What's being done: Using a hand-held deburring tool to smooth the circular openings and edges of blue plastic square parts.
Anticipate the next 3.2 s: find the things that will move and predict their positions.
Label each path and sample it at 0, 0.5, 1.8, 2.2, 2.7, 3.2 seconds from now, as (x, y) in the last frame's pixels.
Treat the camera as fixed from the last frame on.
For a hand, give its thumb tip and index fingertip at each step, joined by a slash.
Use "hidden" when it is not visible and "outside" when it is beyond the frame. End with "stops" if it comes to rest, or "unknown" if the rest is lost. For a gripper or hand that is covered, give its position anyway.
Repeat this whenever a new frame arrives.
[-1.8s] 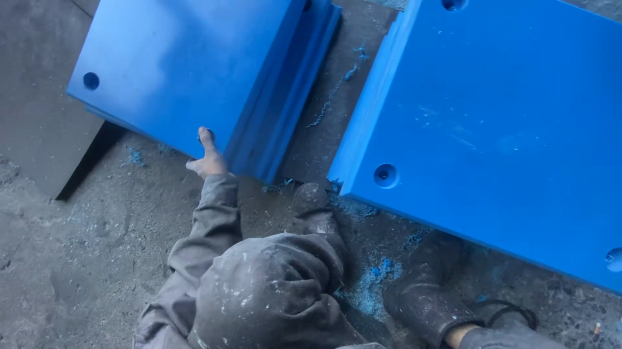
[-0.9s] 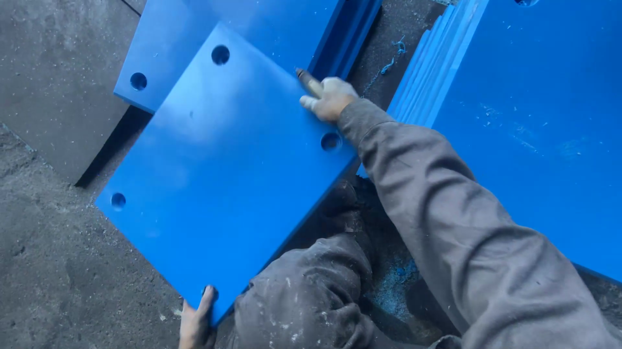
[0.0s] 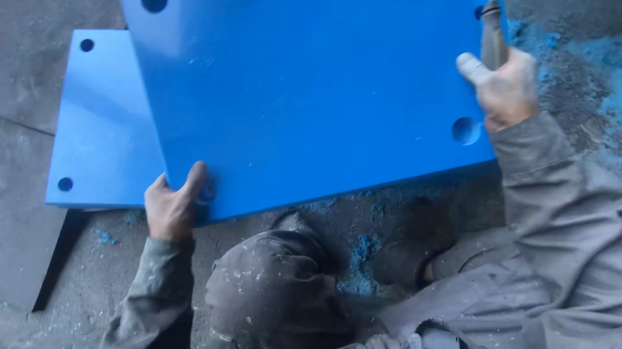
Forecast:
blue plastic square plate with four holes: (311, 68) (370, 68) (344, 76) stops
hand-held deburring tool: (493, 41) (525, 80) (530, 86) (531, 98) (533, 114) (294, 130)
left hand: (199, 171)/(198, 177) (237, 130)/(211, 122) (416, 159)/(424, 82) (413, 159)/(422, 86) (421, 159)/(416, 89) (237, 157)/(227, 147)
right hand: (458, 62)/(463, 67) (498, 93)/(508, 94) (533, 96)/(543, 96) (520, 130)/(515, 127) (544, 113)/(546, 104) (300, 145)/(292, 124)

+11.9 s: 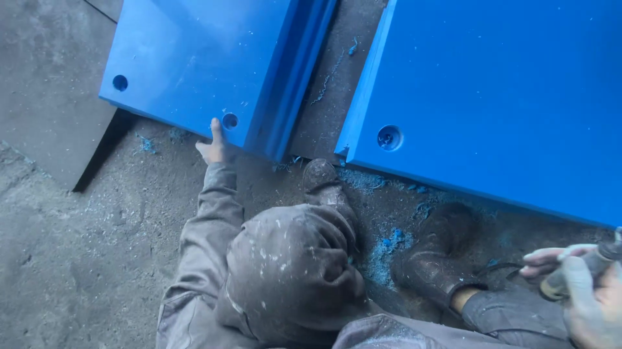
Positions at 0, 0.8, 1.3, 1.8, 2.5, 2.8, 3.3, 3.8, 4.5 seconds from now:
blue plastic square plate with four holes: (199, 39) (219, 127) (211, 210) (241, 87) (617, 91) outside stops
hand-held deburring tool: (578, 273) (298, 158) (279, 154) (429, 89) outside outside outside outside outside
left hand: (219, 120)/(201, 139) (199, 228)/(196, 222) unknown
right hand: (581, 255)/(574, 256) (286, 161)/(298, 155) (273, 172)/(285, 160) (399, 104)/(417, 97) outside outside outside outside outside

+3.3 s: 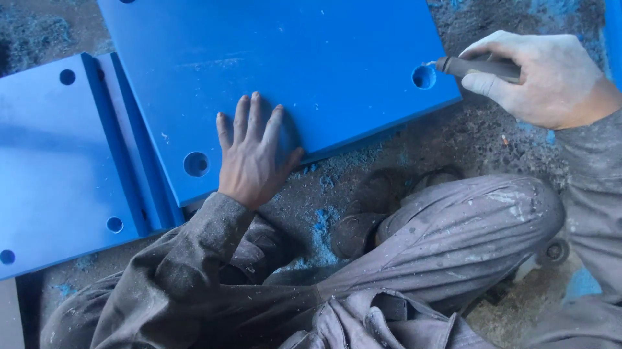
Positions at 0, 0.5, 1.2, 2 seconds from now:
hand-held deburring tool: (476, 69) (424, 41) (417, 83) (468, 22)
left hand: (301, 152)/(278, 106) (368, 127)/(362, 43) (360, 114)/(351, 50) (339, 127)/(331, 66)
right hand: (467, 78)/(476, 44) (421, 59)/(420, 42) (428, 88)/(442, 76) (468, 45)/(470, 43)

